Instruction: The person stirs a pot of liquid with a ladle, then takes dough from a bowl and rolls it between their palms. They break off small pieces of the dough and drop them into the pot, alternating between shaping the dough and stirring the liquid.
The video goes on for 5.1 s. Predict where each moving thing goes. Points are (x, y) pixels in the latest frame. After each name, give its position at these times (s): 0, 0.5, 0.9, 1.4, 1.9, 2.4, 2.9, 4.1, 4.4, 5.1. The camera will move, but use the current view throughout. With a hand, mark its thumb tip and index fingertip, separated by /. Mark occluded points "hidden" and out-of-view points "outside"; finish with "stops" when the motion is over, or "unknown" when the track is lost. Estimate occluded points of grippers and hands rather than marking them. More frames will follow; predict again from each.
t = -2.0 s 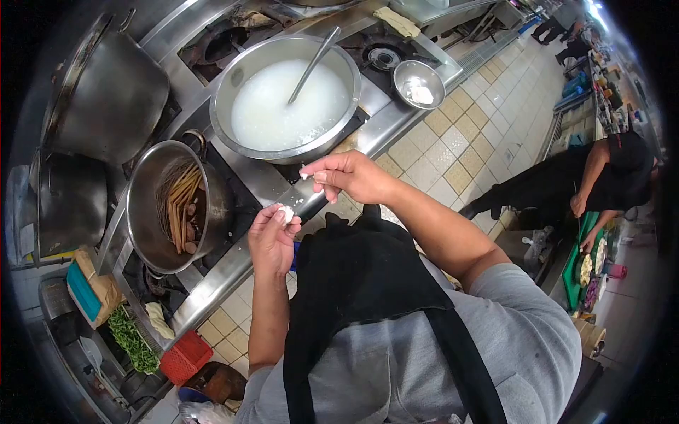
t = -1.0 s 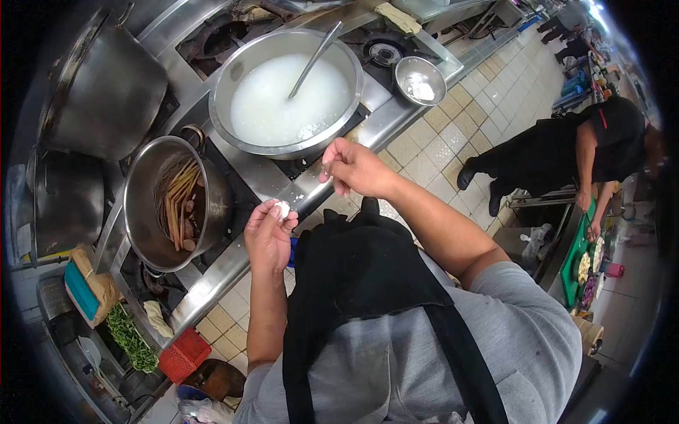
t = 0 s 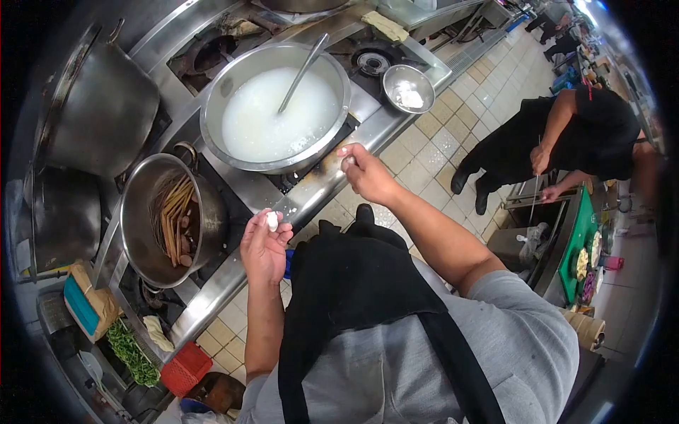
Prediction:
small white dough lump: (273, 220) (280, 219) (279, 223) (285, 221) (287, 216) (285, 221) (282, 222) (278, 224) (280, 222) (289, 225)
left hand: (263, 220)/(268, 212) (278, 223)/(278, 209) (275, 226)/(276, 213) (287, 228)/(281, 212) (281, 218)/(281, 210) (283, 219)/(285, 213) (279, 220)/(281, 213) (274, 227)/(273, 213) (279, 227)/(275, 215) (287, 224)/(286, 217)
right hand: (342, 161)/(340, 157) (328, 135)/(326, 135) (314, 133)/(311, 133) (318, 136)/(318, 131) (302, 215)/(285, 204) (297, 212)/(291, 207) (320, 152)/(315, 153) (320, 134)/(320, 133) (318, 136)/(310, 120) (298, 223)/(291, 218)

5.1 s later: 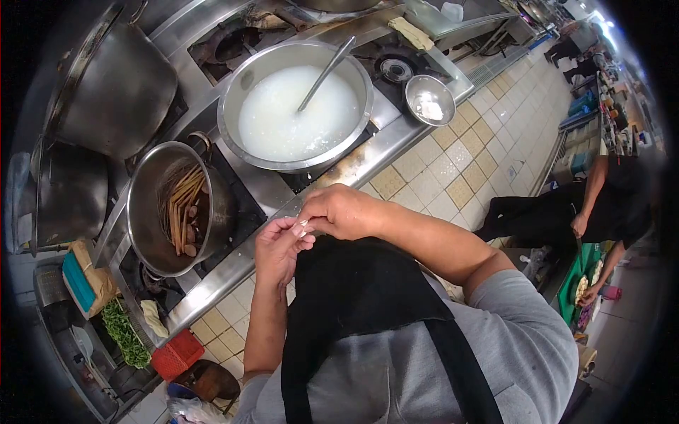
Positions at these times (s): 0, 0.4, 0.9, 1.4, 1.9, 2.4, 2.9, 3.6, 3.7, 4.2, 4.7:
left hand: (298, 226)/(297, 220) (288, 224)/(288, 218) (288, 225)/(289, 218) (283, 224)/(286, 216) (281, 224)/(285, 215) (293, 223)/(292, 213) (301, 219)/(301, 214) (286, 223)/(287, 218) stops
right hand: (310, 227)/(303, 222) (328, 170)/(317, 165) (335, 154)/(332, 155) (342, 148)/(339, 151) (343, 146)/(342, 141) (338, 133)/(337, 119) (318, 225)/(299, 213) (327, 188)/(325, 188) (335, 171)/(330, 172) (342, 149)/(337, 146) (343, 134)/(340, 133)

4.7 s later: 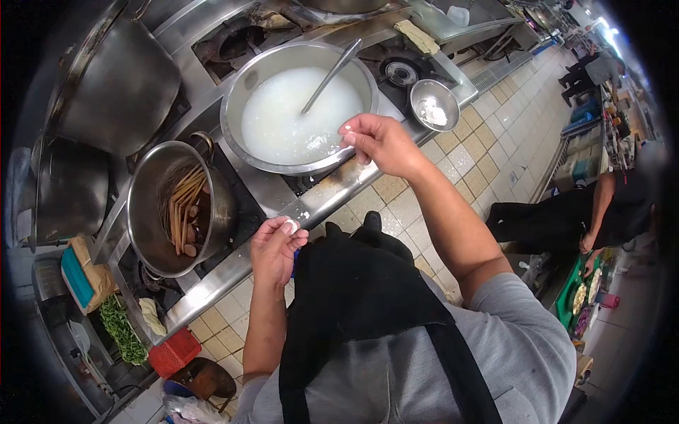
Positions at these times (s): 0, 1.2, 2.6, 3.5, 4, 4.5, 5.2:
right hand: (347, 138)/(345, 138) (341, 129)/(355, 120) (344, 147)/(337, 143) (344, 131)/(353, 132) (319, 222)/(298, 205) (312, 227)/(304, 219) (337, 165)/(337, 158)

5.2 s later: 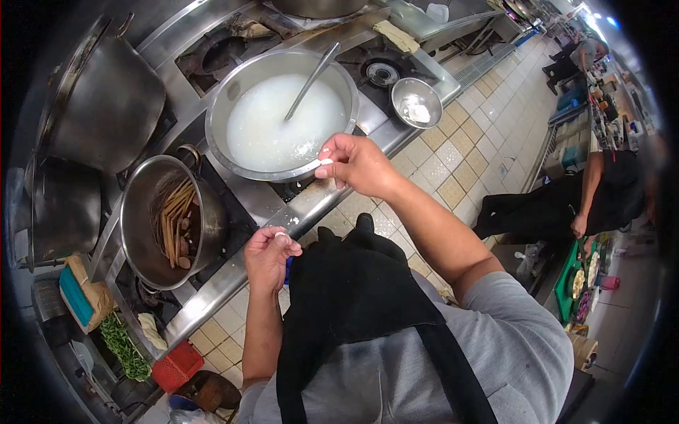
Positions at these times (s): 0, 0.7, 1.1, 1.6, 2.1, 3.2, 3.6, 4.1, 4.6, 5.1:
small white dough lump: (282, 237) hidden hidden hidden (248, 174) hidden hidden hidden hidden hidden
white dough roll: (417, 111) (417, 111) (417, 111) (417, 111) (417, 111) hidden hidden (419, 100) (423, 102) (426, 101)
left hand: (279, 234)/(283, 227) (265, 213)/(267, 202) (258, 206)/(264, 198) (260, 220)/(267, 220) (260, 177)/(256, 164) (410, 117)/(405, 97) (413, 113)/(407, 90) (418, 118)/(408, 98) (422, 114)/(412, 104) (413, 104)/(402, 90)
right hand: (320, 168)/(320, 161) (337, 138)/(335, 137) (333, 134)/(330, 131) (318, 127)/(329, 126) (329, 125)/(322, 116) (412, 117)/(412, 114) (417, 115)/(417, 115) (424, 109)/(415, 99) (425, 102)/(418, 98) (425, 91)/(420, 88)

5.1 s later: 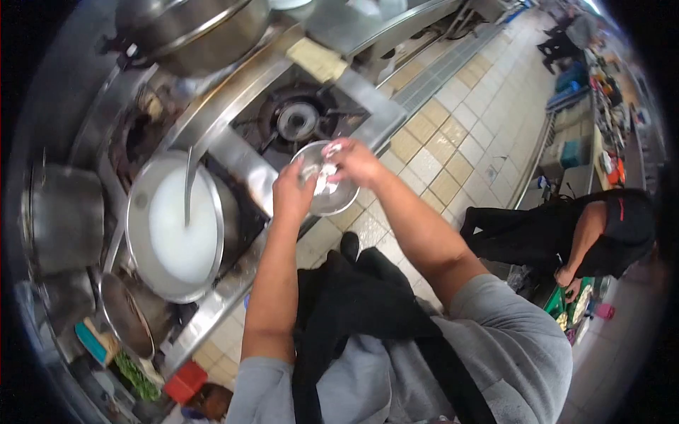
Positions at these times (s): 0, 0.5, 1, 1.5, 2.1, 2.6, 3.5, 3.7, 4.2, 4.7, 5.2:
white dough roll: (327, 175) (314, 177) (313, 183) (311, 184) (311, 184) (316, 185) hidden hidden hidden hidden hidden
left hand: (313, 178)/(301, 159) (302, 198)/(294, 191) (304, 198)/(296, 194) (305, 198)/(297, 192) (301, 199)/(293, 193) (296, 200)/(284, 193) (308, 157)/(321, 182) (313, 162)/(325, 188) (291, 149)/(300, 145) (300, 154)/(315, 171) (316, 163)/(332, 167)
right hand: (329, 157)/(323, 151) (320, 188)/(325, 169) (323, 182)/(327, 171) (316, 167)/(318, 170) (317, 165)/(319, 158) (311, 154)/(318, 165) (349, 138)/(338, 139) (342, 136)/(326, 142) (314, 160)/(300, 153) (330, 133)/(330, 124) (337, 147)/(317, 154)

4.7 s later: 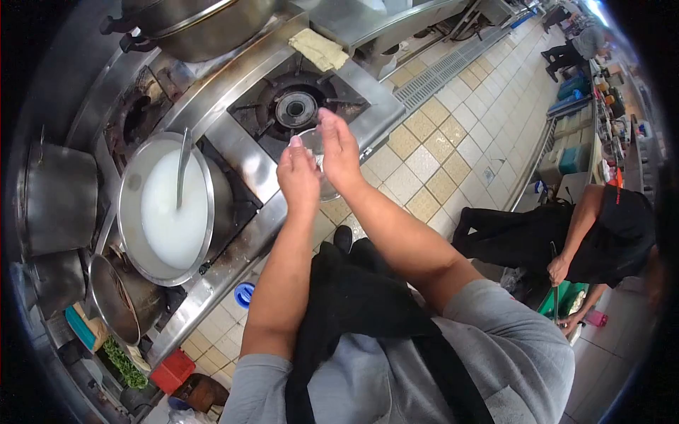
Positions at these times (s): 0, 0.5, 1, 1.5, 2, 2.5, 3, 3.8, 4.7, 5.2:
white dough roll: hidden hidden hidden hidden (323, 158) (321, 167) (327, 177) (280, 281) (202, 363) (172, 369)
left hand: (295, 137)/(310, 156) (311, 147)/(327, 153) (311, 148)/(326, 134) (298, 136)/(311, 164) (328, 150)/(325, 140) (304, 152)/(315, 167) (321, 157)/(335, 160) (277, 261)/(288, 262) (187, 357)/(195, 348) (164, 365)/(162, 356)
right hand: (327, 118)/(327, 111) (333, 132)/(313, 140) (327, 120)/(328, 112) (359, 125)/(344, 122) (351, 128)/(321, 130) (358, 128)/(331, 132) (349, 135)/(329, 137) (296, 273)/(288, 265) (212, 319)/(208, 312) (179, 278)/(183, 270)

